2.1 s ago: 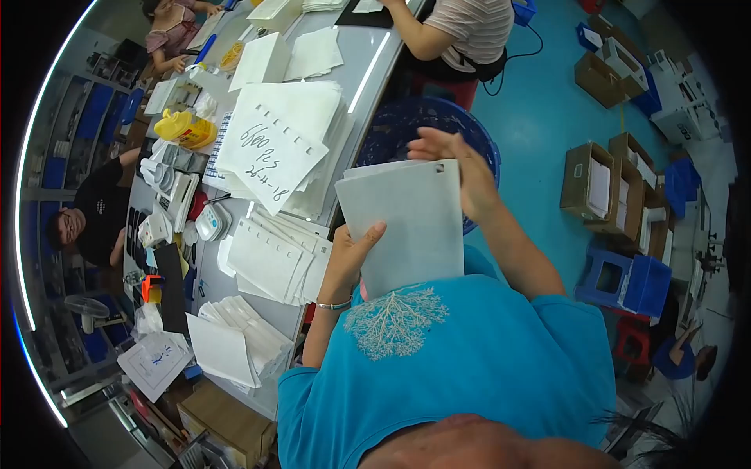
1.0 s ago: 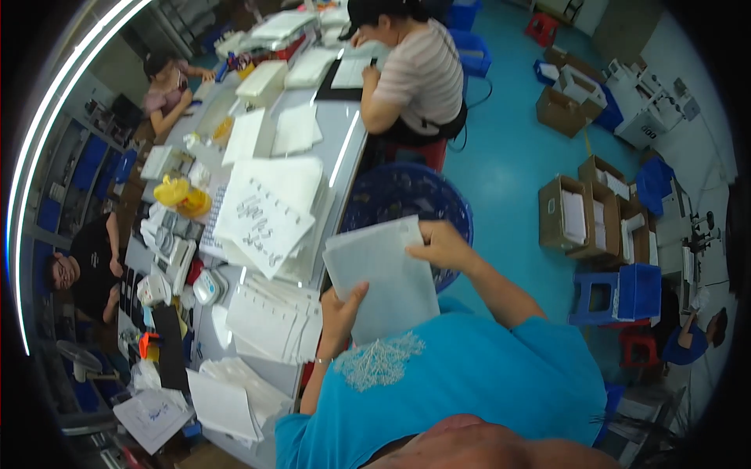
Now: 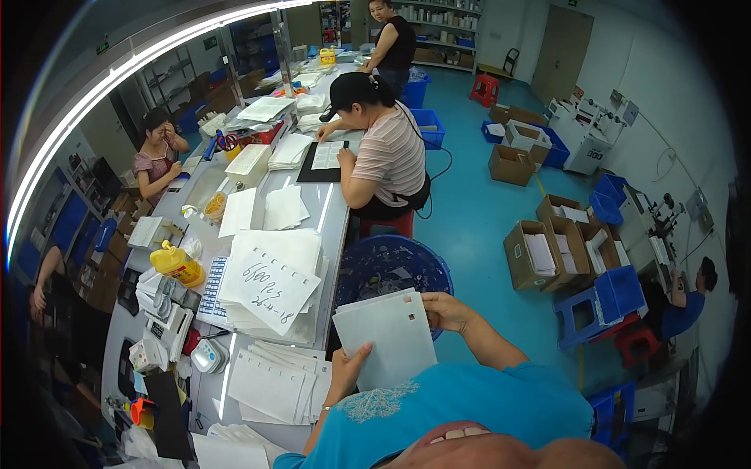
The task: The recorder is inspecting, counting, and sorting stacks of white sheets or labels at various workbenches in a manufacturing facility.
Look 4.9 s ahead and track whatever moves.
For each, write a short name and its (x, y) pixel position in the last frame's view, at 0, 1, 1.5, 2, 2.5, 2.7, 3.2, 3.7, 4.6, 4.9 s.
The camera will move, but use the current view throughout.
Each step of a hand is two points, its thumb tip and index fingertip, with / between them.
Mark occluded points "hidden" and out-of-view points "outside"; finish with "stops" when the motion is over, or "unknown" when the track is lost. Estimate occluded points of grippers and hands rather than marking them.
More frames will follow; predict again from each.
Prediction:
stack of white die-cut sheets: (387, 339) (384, 315) (383, 317) (384, 318) (383, 322) (383, 321) (387, 310) stops
left hand: (368, 344)/(369, 345) (368, 321)/(368, 323) (366, 322)/(362, 322) (369, 325)/(366, 327) (371, 326)/(367, 329) (372, 327)/(367, 328) (381, 321)/(372, 319) (378, 337)/(376, 339) (379, 332)/(375, 333) (378, 331)/(378, 333)
right hand: (417, 301)/(403, 300) (420, 285)/(415, 286) (422, 259)/(419, 256) (400, 281)/(390, 280) (409, 304)/(396, 302) (406, 301)/(394, 299) (406, 297)/(401, 290) (408, 298)/(399, 294) (429, 282)/(426, 284) (423, 275)/(415, 272)

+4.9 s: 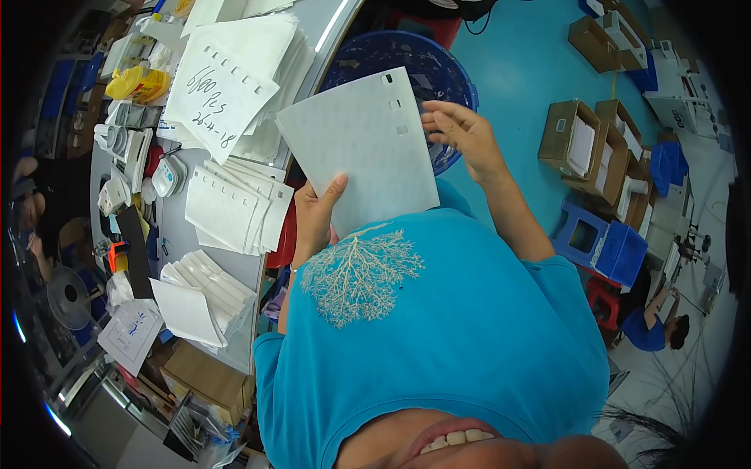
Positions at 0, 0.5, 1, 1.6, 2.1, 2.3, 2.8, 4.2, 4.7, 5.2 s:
left hand: (343, 176)/(346, 175) (346, 180)/(345, 179) (360, 195)/(354, 192) (346, 182)/(344, 173) (344, 176)/(343, 171) (341, 176)/(341, 171) (344, 181)/(344, 174) (350, 183)/(346, 171) (349, 177)/(346, 168) (342, 183)/(338, 174)
right hand: (434, 118)/(425, 107) (412, 160)/(407, 147) (416, 156)/(414, 140) (423, 155)/(413, 145) (442, 122)/(441, 116) (436, 126)/(429, 112) (416, 176)/(409, 159) (433, 172)/(425, 171) (463, 124)/(458, 120) (423, 190)/(408, 169)

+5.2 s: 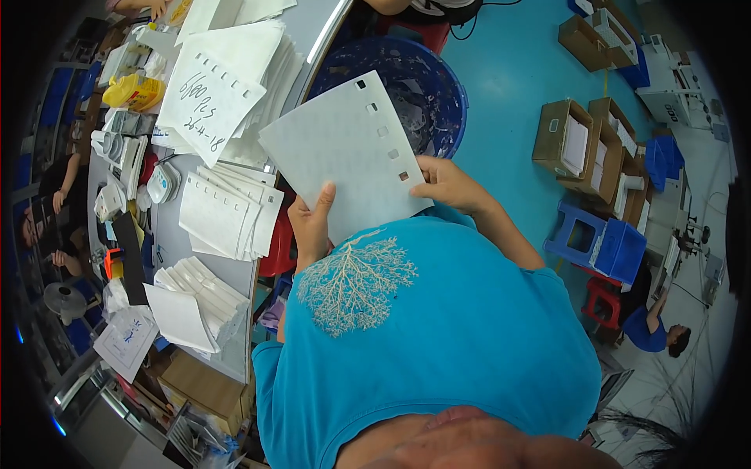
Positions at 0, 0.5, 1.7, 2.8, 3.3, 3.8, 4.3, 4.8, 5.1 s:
stack of white die-cut sheets: (350, 156) (349, 158) (354, 161) (350, 177) (265, 208) (217, 210) stops
stack of white die-cut sheets: hidden hidden hidden (316, 114) (335, 174) (315, 182) (365, 168) (395, 155) (374, 152)
left hand: (329, 183)/(326, 176) (332, 186)/(329, 178) (333, 191)/(328, 180) (325, 213)/(327, 202) (252, 245)/(252, 233) (280, 203)/(281, 187) (341, 173)/(345, 169) (371, 166)/(369, 158) (346, 164)/(350, 162)
right hand: (411, 188)/(397, 168) (417, 200)/(406, 179) (418, 194)/(412, 186) (395, 113)/(368, 119) (331, 162)/(326, 151) (331, 158)/(327, 150) (403, 77)/(369, 77) (420, 89)/(408, 89) (426, 74)/(404, 72)

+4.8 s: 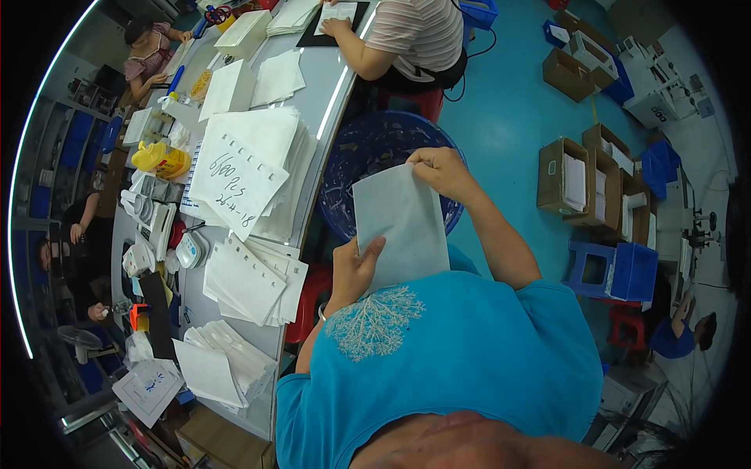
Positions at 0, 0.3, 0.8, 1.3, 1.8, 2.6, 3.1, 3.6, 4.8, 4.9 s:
stack of white die-cut sheets: (401, 227) (384, 227) (378, 224) (385, 225) (382, 223) (377, 228) (373, 226) (374, 223) (363, 225) (366, 226)
left hand: (382, 240)/(380, 232) (361, 239)/(364, 237) unknown
right hand: (417, 167)/(407, 168) (419, 156)/(401, 155) (416, 170)/(405, 170) (410, 184)/(404, 180) (413, 179)/(405, 177) (422, 203)/(410, 210) (418, 203)/(408, 204) (407, 221)/(404, 222) (409, 238)/(402, 234) (405, 231)/(402, 228)

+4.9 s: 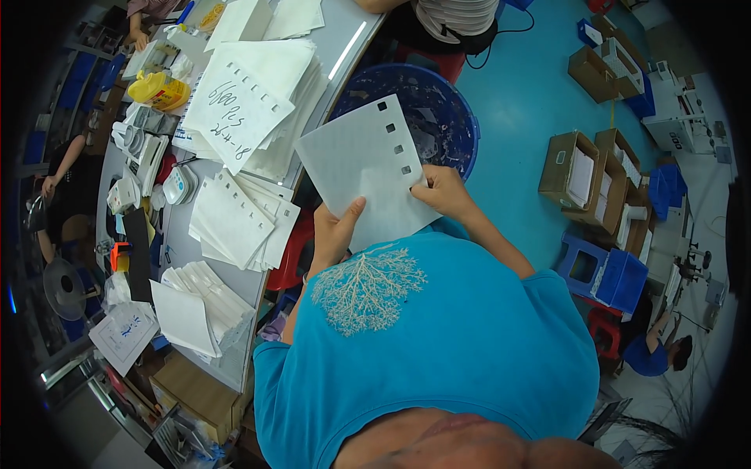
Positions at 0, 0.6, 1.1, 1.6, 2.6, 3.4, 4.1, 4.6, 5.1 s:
stack of white die-cut sheets: (370, 174) (356, 168) (349, 171) (339, 193) (227, 213) stops
left hand: (362, 200)/(360, 191) (351, 197)/(346, 190) (354, 195)/(342, 185) (335, 215)/(324, 207) (242, 292)/(237, 286) (221, 335)/(206, 337) unknown
right hand: (411, 184)/(408, 181) (421, 171)/(416, 163) (415, 183)/(410, 179) (403, 177)/(394, 182) (302, 203)/(306, 207) (196, 289)/(188, 280) (189, 283)/(189, 275) (187, 279)/(191, 271) (198, 274)/(200, 271)

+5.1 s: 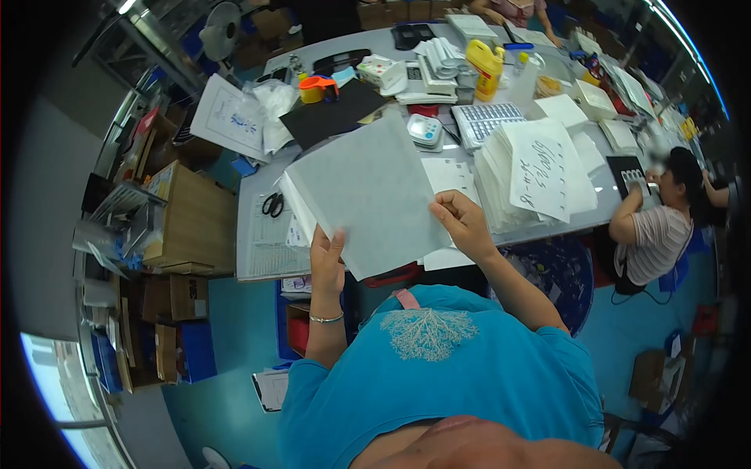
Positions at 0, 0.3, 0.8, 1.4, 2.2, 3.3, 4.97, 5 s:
stack of white die-cut sheets: (366, 196) (507, 262) (563, 302) (570, 311) (560, 303) (570, 301) (562, 299) (562, 299)
left hand: (341, 227)/(330, 210) (480, 263)/(478, 250) (541, 283)/(535, 284) (552, 292)/(541, 295) (546, 287)/(538, 286) (558, 287)/(549, 285) stops
right hand: (433, 207)/(432, 207) (561, 216)/(529, 204) (608, 282)/(595, 271) (608, 302)/(601, 291) (594, 298)/(585, 294) (593, 311)/(584, 304) (564, 317)/(561, 311) (566, 317)/(562, 311)

